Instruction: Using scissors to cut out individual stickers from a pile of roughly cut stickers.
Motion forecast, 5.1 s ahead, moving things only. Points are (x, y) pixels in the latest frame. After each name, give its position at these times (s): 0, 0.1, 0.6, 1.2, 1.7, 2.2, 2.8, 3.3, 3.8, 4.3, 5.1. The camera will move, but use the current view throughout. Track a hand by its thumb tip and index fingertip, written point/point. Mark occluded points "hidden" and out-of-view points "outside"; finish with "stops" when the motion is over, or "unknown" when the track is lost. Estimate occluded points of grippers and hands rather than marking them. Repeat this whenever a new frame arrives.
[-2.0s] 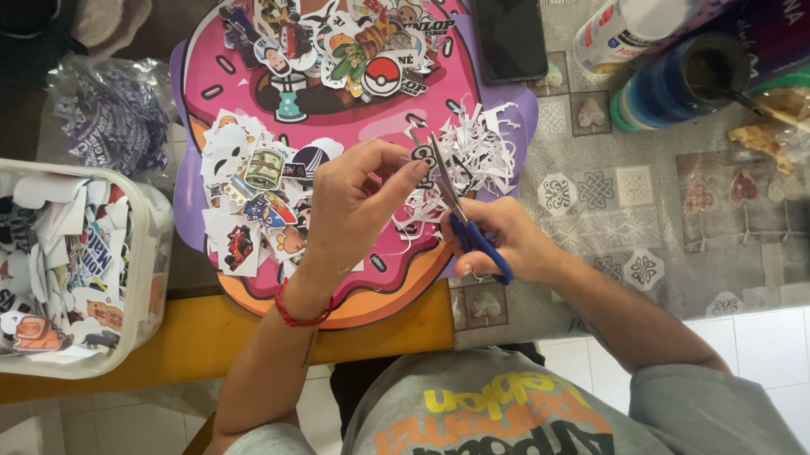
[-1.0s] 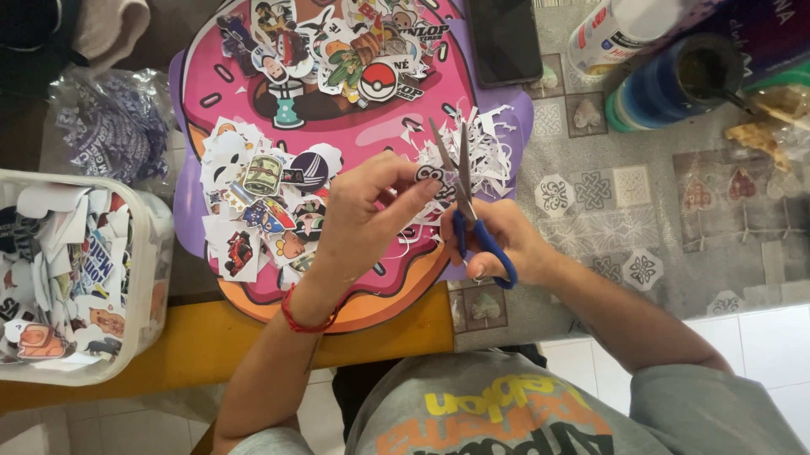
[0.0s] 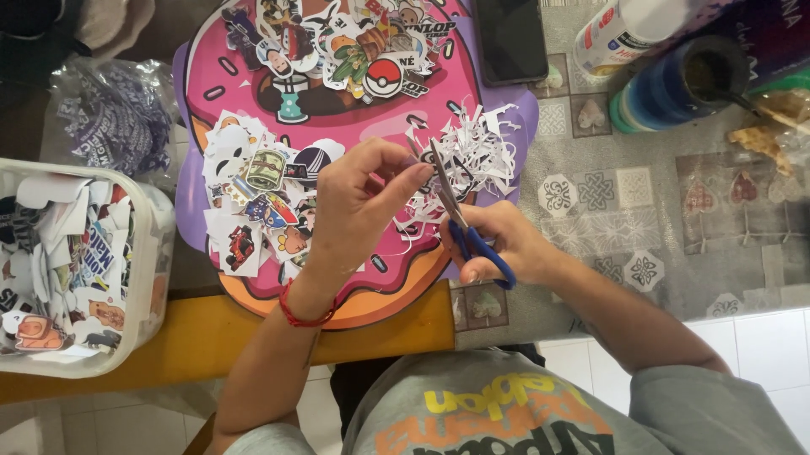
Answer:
blue-handled scissors: (459, 220) (461, 218) (460, 219) (469, 214) (477, 209) (477, 208) (472, 208) (466, 215) (463, 218) (461, 218) (471, 211)
black-and-white COOL sticker: (432, 167) (433, 165) (436, 165) (443, 170) (450, 179) (448, 179) (442, 171) (439, 165) (441, 168) stops
left hand: (426, 168)/(419, 170) (427, 170)/(420, 174) (422, 169)/(420, 173) (431, 176)/(433, 181) (445, 191)/(446, 194) (444, 191)/(446, 193) (437, 181)/(439, 181) (426, 171)/(426, 176) (430, 175)/(425, 188) (425, 173)/(423, 186) (436, 179)/(438, 186)
right hand: (456, 283)/(448, 254) (456, 281)/(449, 253) (456, 283)/(451, 254) (464, 283)/(442, 242) (475, 276)/(442, 233) (476, 274)/(443, 233) (470, 277)/(449, 238) (462, 282)/(447, 248) (458, 284)/(444, 249) (456, 282)/(442, 248) (473, 280)/(443, 240)

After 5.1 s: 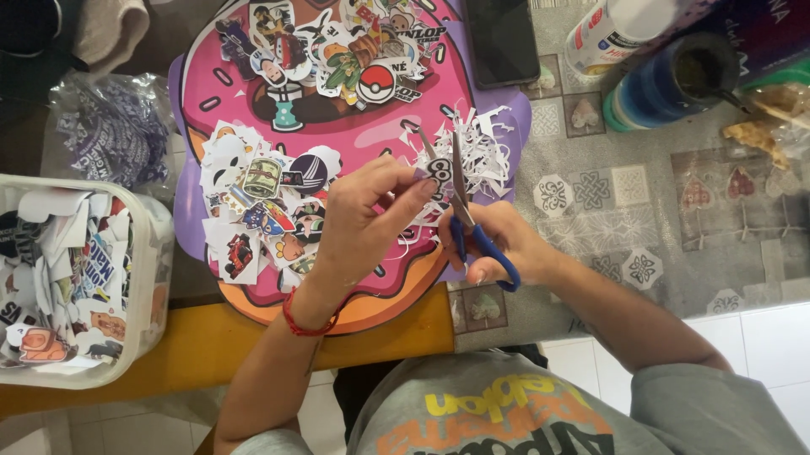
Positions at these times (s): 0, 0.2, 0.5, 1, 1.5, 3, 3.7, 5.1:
left hand: (428, 183)/(431, 190) (428, 183)/(431, 190) (427, 183)/(430, 189) (419, 177)/(419, 185) (417, 175)/(417, 183) (448, 195)/(451, 203) (439, 189)/(441, 199) (439, 189)/(442, 201)

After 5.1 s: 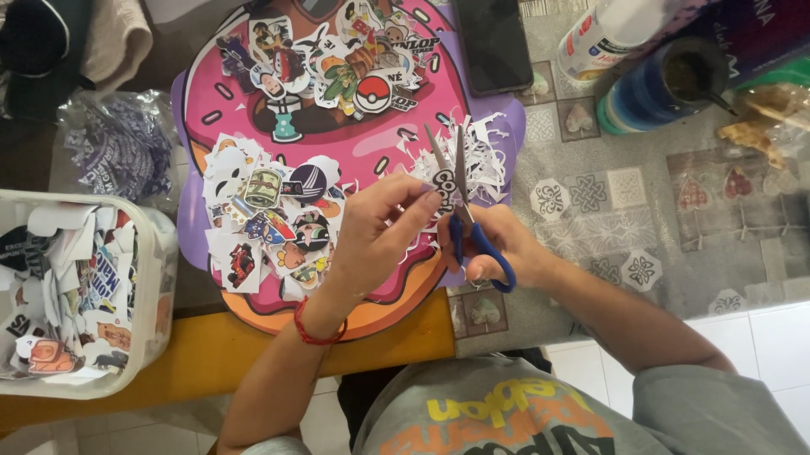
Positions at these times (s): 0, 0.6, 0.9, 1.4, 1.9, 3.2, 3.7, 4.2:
black-and-white COOL sticker: (444, 188) (444, 187) (437, 184) (426, 194) (428, 196) (429, 196) (427, 195) (420, 188)
left hand: (435, 195)/(439, 207) (434, 192)/(439, 202) (424, 189)/(430, 198) (411, 194)/(414, 206) (413, 197)/(414, 209) (415, 197)/(418, 208) (412, 195)/(416, 206) (405, 189)/(411, 191)
right hand: (464, 279)/(435, 245) (462, 273)/(444, 244) (455, 269)/(446, 240) (447, 279)/(440, 246) (450, 283)/(437, 244) (450, 284)/(439, 249) (446, 279)/(444, 252) (445, 276)/(446, 252)

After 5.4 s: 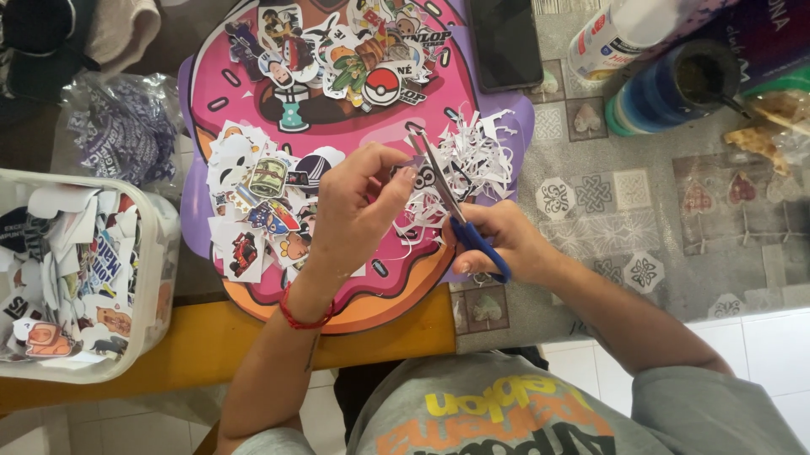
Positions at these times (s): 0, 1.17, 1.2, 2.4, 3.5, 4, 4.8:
black-and-white COOL sticker: (423, 176) (419, 179) (419, 179) (428, 172) (434, 170) (436, 184) (440, 184)
left hand: (410, 172)/(414, 172) (416, 176)/(416, 180) (416, 176)/(415, 180) (421, 178)/(418, 182) (417, 176)/(415, 180) (426, 184)/(427, 191) (432, 186)/(432, 193)
right hand: (450, 266)/(453, 244) (450, 274)/(451, 249) (451, 275)/(451, 249) (453, 275)/(447, 248) (451, 275)/(451, 251) (448, 283)/(442, 252) (456, 279)/(438, 247)

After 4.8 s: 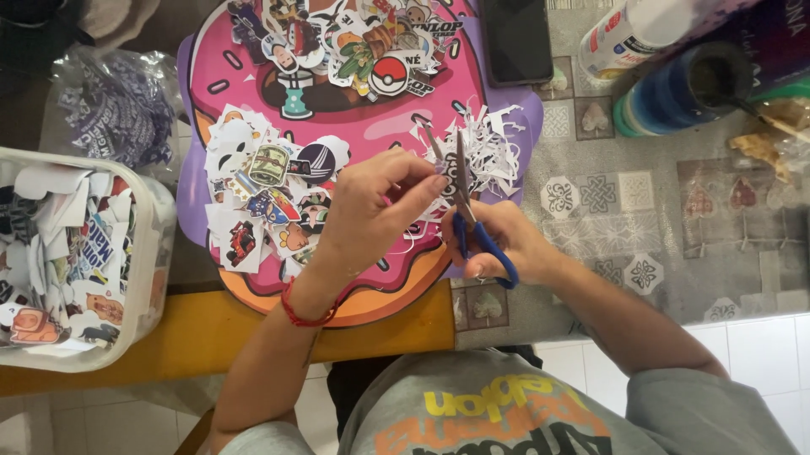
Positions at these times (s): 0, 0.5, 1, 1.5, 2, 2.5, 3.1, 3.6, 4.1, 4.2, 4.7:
black-and-white COOL sticker: (449, 178) (452, 177) (452, 177) (459, 181) (463, 182) (462, 181) (459, 181) (467, 189) (472, 188) (471, 187) (456, 197)
left hand: (441, 179)/(441, 186) (443, 180)/(443, 187) (440, 173)/(438, 176) (442, 180)/(443, 183) (447, 185)/(449, 186) (443, 184)/(445, 182) (443, 186)/(445, 184) (450, 190)/(453, 189) (456, 194)/(455, 203) (454, 193)/(454, 204) (434, 201)/(437, 217)
right hand: (462, 275)/(442, 242) (462, 277)/(443, 241) (463, 276)/(446, 245) (473, 273)/(444, 234) (473, 272)/(443, 233) (472, 271)/(450, 235) (468, 268)/(453, 237) (468, 275)/(453, 244) (470, 274)/(457, 247) (471, 276)/(454, 247) (472, 276)/(461, 255)

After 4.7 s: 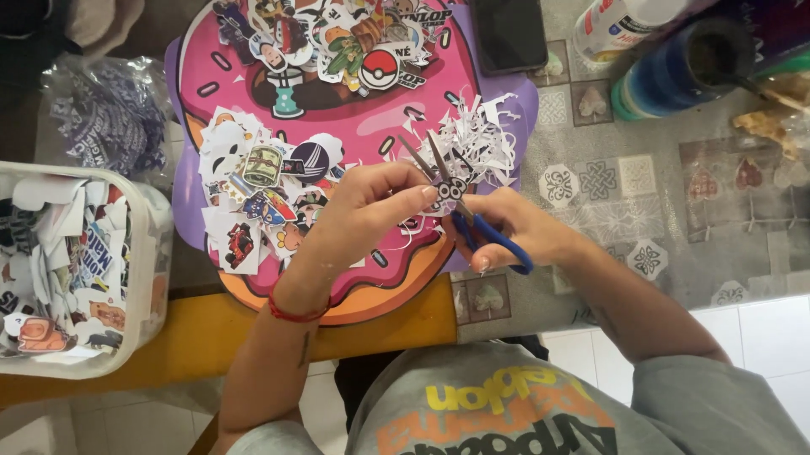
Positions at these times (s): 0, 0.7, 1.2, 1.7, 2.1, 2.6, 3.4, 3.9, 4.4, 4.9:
black-and-white COOL sticker: (449, 191) (458, 182) (451, 183) (445, 184) (451, 178) (452, 175) (455, 173) (451, 167) (451, 167) (446, 161)
left hand: (428, 196)/(431, 212) (443, 193)/(441, 209) (428, 167)/(427, 162) (429, 169)/(425, 170) (431, 171)/(433, 173) (431, 170)/(432, 174) (432, 174)/(434, 176) stops
right hand: (468, 270)/(457, 249) (466, 270)/(456, 247) (456, 262)/(449, 238) (441, 258)/(454, 227) (449, 260)/(449, 238) (455, 261)/(450, 237) (452, 263)/(450, 240) (457, 262)/(451, 237) (456, 257)/(448, 232) (452, 254)/(448, 235)

